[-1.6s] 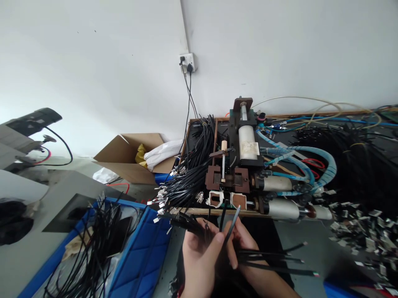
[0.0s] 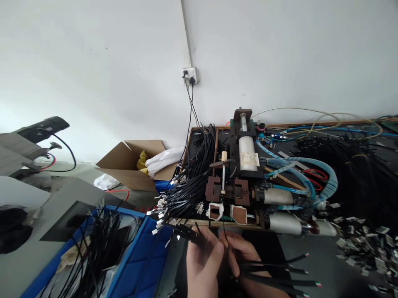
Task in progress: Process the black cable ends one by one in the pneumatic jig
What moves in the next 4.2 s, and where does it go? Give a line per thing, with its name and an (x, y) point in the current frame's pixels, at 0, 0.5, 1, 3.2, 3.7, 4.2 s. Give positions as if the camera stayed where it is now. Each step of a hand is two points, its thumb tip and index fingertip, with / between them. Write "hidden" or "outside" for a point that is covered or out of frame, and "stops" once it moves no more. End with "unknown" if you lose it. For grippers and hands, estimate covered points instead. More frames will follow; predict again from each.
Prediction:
bundle of black cables: (193, 237) (196, 234) (195, 236) hidden (190, 250) (210, 246)
bunch of black cables with stripped ends: (269, 272) (268, 262) (266, 272) hidden hidden hidden
right hand: (228, 234)/(229, 258) (228, 229)/(226, 247) (228, 235)/(223, 253) unknown

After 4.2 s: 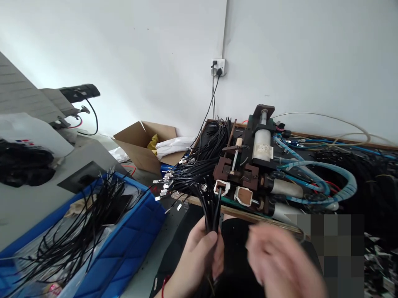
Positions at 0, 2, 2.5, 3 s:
bundle of black cables: (211, 217) hidden hidden (187, 220)
right hand: (236, 241)/(230, 234) (219, 211)/(212, 218) (219, 209)/(211, 216) (202, 232)/(210, 232)

